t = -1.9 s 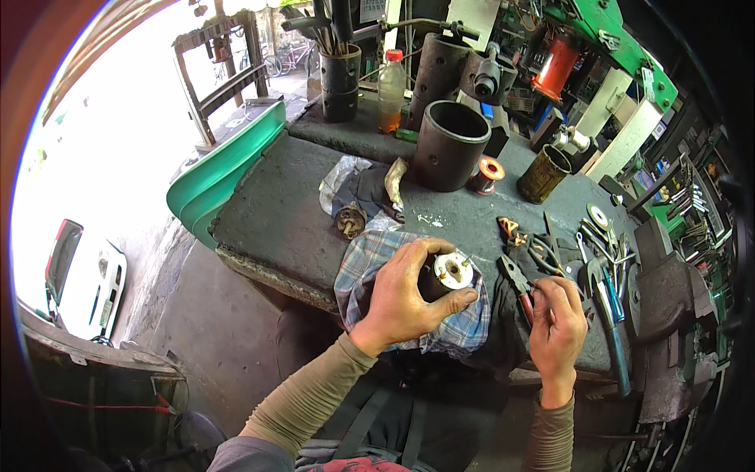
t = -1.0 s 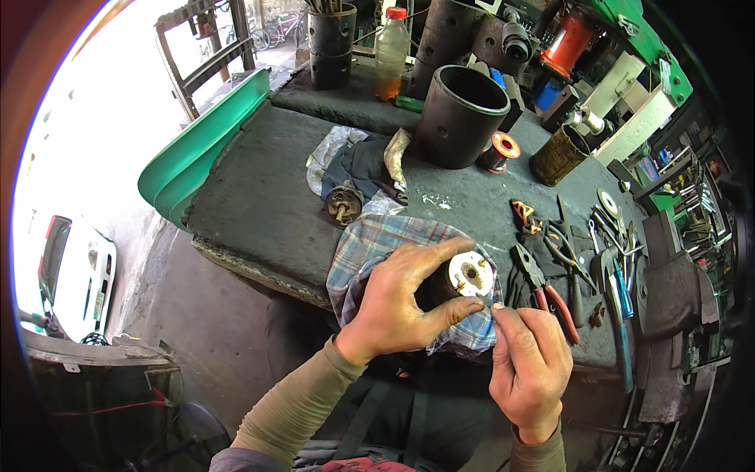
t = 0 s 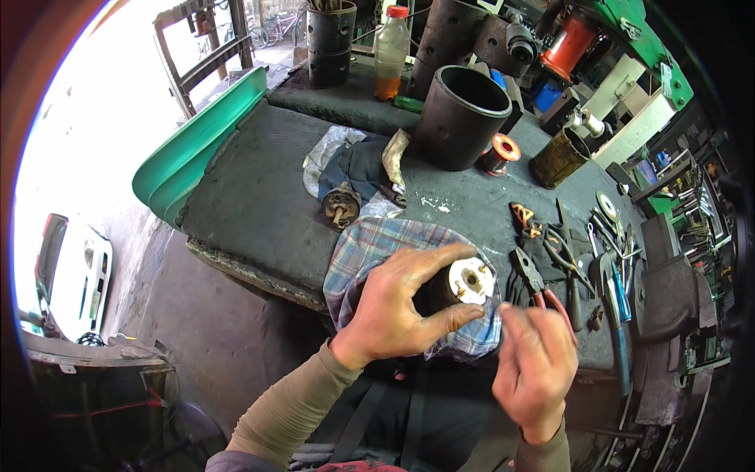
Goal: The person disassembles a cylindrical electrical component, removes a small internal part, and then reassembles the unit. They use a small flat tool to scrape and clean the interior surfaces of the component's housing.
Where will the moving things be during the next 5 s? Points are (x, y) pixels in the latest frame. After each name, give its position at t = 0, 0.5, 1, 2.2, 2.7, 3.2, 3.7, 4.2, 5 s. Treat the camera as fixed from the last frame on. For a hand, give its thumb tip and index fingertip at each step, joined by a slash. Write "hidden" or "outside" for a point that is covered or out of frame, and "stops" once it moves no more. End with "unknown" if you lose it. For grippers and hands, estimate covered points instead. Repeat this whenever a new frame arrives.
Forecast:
small flat metal blade: (494, 302) (492, 308) (500, 312) (497, 306) (500, 284) (491, 292) (488, 302) (494, 312) (503, 329)
left hand: (472, 316)/(470, 249) (473, 319)/(469, 252) (473, 332)/(467, 263) (478, 322)/(472, 252) (478, 318)/(476, 253) (475, 318)/(475, 255) (478, 317)/(475, 254) (477, 318)/(474, 255) (460, 316)/(443, 258)
right hand: (503, 342)/(504, 309) (505, 341)/(505, 312) (509, 338)/(505, 317) (505, 329)/(506, 310) (503, 313)/(504, 295) (497, 318)/(496, 298) (501, 317)/(500, 297) (508, 303)/(508, 285) (504, 346)/(517, 329)

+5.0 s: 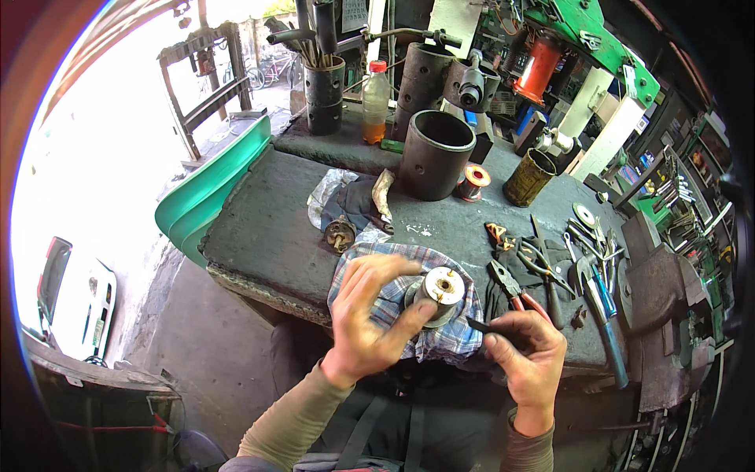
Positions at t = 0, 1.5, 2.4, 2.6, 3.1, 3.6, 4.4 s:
cylindrical metal component with white end cap: (438, 294) (445, 288) (449, 278) (454, 274) (455, 282) (441, 298) (442, 299)
small flat metal blade: (479, 326) hidden hidden hidden hidden hidden (467, 309)
black cloth with orange markings: (510, 262) (510, 262) (506, 260) (500, 263) (499, 269) (473, 249) (473, 249)
left hand: (436, 313)/(416, 267) (518, 319)/(500, 315) (476, 297)/(445, 236) (477, 293)/(458, 243) (469, 308)/(454, 254) (460, 320)/(444, 264) (461, 320)/(445, 266)
right hand: (481, 341)/(491, 325) (520, 316)/(516, 298) (539, 268)/(544, 259) (532, 279)/(531, 277) (517, 301)/(516, 287) (491, 336)/(483, 308) (480, 330)/(474, 304)

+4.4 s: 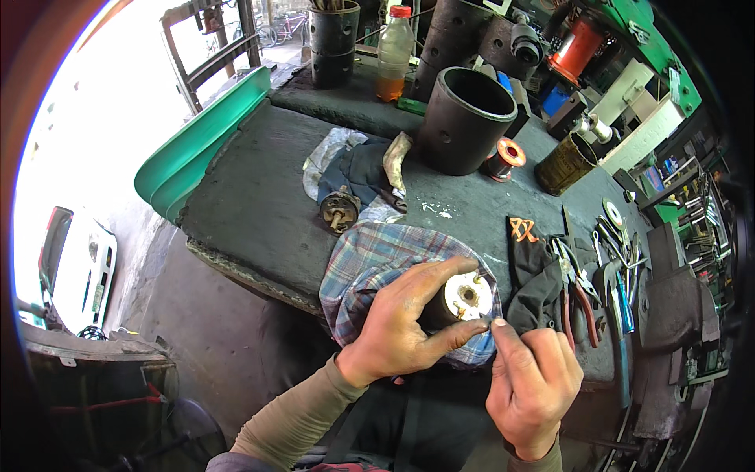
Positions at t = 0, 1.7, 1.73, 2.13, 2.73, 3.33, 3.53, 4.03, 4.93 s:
small flat metal blade: (491, 321) (501, 298) (500, 298) (491, 304) (494, 293) (502, 292) (500, 288) (495, 302) (534, 288)
black cloth with orange markings: (531, 277) (531, 277) (531, 277) (531, 277) (531, 277) (531, 277) (531, 277) (531, 277) (525, 318)
right hand: (501, 346)/(501, 318) (515, 301)/(520, 300) (515, 299)/(521, 299) (502, 301)/(513, 303) (506, 293)/(516, 295) (510, 298)/(518, 298) (510, 294)/(520, 295) (507, 300)/(516, 300) (543, 313)/(545, 283)

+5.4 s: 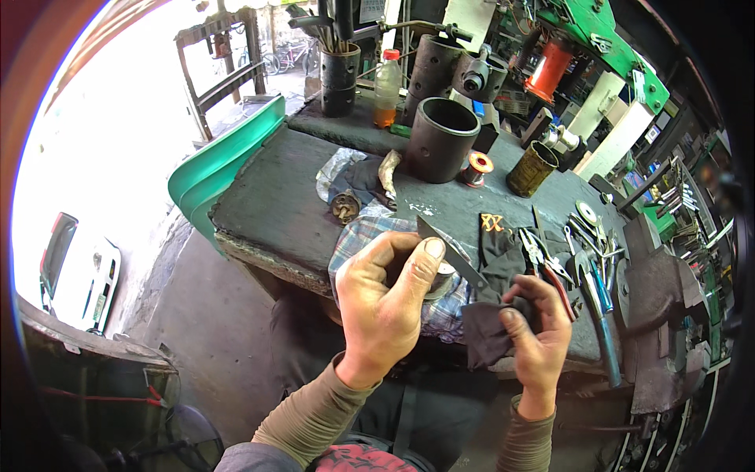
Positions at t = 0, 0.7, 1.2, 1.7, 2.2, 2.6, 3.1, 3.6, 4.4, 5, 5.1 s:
cylindrical metal component with white end cap: (438, 278) (438, 278) (438, 278) (438, 278) (438, 278) (438, 264) stops
small flat metal blade: (452, 253) (477, 396) (471, 319) (462, 312) (494, 275) (458, 268) (445, 263) (441, 259) (446, 260) stops
black cloth with orange markings: (493, 301) (489, 302) (494, 306) (489, 306) (490, 280) (475, 244) (467, 233) (473, 232) (478, 234) (482, 233) (476, 232)
left hand: (437, 242)/(437, 254) (480, 360)/(475, 377) (467, 330)/(460, 327) (461, 331)/(456, 322) (449, 308)/(443, 291) (452, 283)/(439, 240) stops
right hand: (498, 313)/(516, 280) (480, 385)/(488, 347) (489, 340)/(500, 320) (514, 332)/(498, 307) (497, 308)/(504, 289) (476, 295)/(475, 271) (472, 291)/(462, 265) (467, 286)/(458, 261) (476, 291)/(467, 266) stops

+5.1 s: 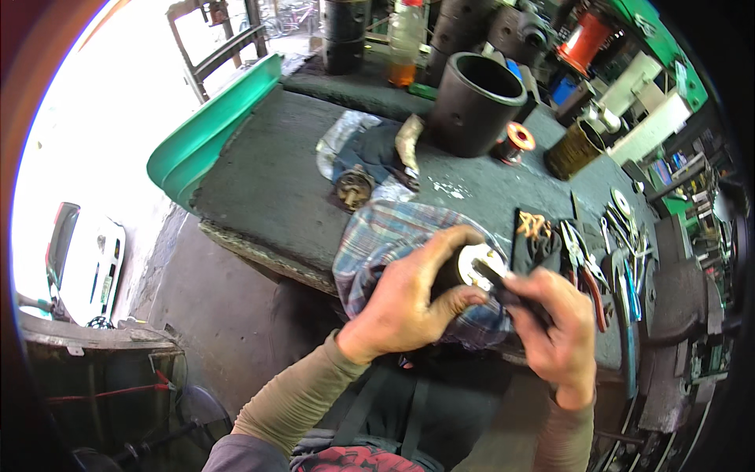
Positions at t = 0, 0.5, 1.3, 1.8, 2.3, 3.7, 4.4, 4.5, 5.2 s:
cylindrical metal component with white end cap: (473, 269) (478, 272) (476, 276) (484, 282) (476, 278) (477, 285) (480, 280) (467, 280) (478, 284)
small flat metal blade: (487, 273) (492, 272) (492, 278) (511, 296) (488, 280) (503, 301) (499, 284) (476, 276) (509, 294)
black cloth with orange markings: (536, 250) (532, 257) (539, 255) (539, 270) (538, 250) (540, 262) (546, 254) (536, 247) (540, 259)
left hand: (487, 298)/(473, 237) (487, 299)/(476, 238) (490, 305)/(474, 240) (495, 313)/(484, 246) (490, 309)/(474, 244) (492, 319)/(474, 252) (494, 309)/(475, 246) (485, 310)/(469, 247) (492, 316)/(478, 251)
right hand: (514, 310)/(510, 283) (514, 296)/(504, 280) (516, 313)/(513, 287) (526, 331)/(525, 304) (509, 316)/(506, 290) (524, 334)/(520, 308) (523, 322)/(518, 297) (507, 312)/(498, 285) (532, 324)/(525, 299)

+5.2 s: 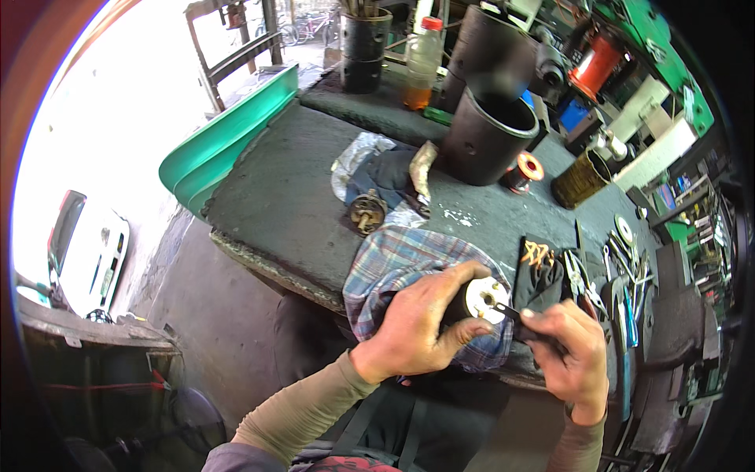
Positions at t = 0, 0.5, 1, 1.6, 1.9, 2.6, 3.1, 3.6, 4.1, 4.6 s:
cylindrical metal component with white end cap: (478, 302) (476, 278) (489, 280) (487, 288) (474, 293) (472, 298) (479, 307) (475, 311) (464, 315) (464, 312)
small flat metal blade: (507, 312) (496, 279) (510, 276) (535, 310) (497, 296) (485, 288) (501, 305) (504, 317) (491, 310) (481, 298)
black cloth with orange markings: (538, 278) (520, 265) (530, 278) (541, 304) (537, 277) (540, 263) (543, 274) (541, 279) (539, 268) (537, 264)
left hand: (491, 333)/(478, 270) (491, 303)/(476, 253) (503, 304)/(491, 249) (495, 309)/(493, 259) (494, 330)/(489, 270) (484, 338)/(491, 274) (491, 350)/(493, 281) (487, 354)/(486, 283) (475, 362)/(476, 288) (475, 359)/(476, 286)
right hand: (529, 340)/(523, 317) (513, 318)/(511, 295) (524, 309)/(521, 282) (546, 350)/(550, 320) (522, 338)/(512, 302) (517, 327)/(499, 292) (535, 345)/(516, 307) (531, 362)/(518, 315) (524, 345)/(508, 312) (514, 336)/(497, 301)

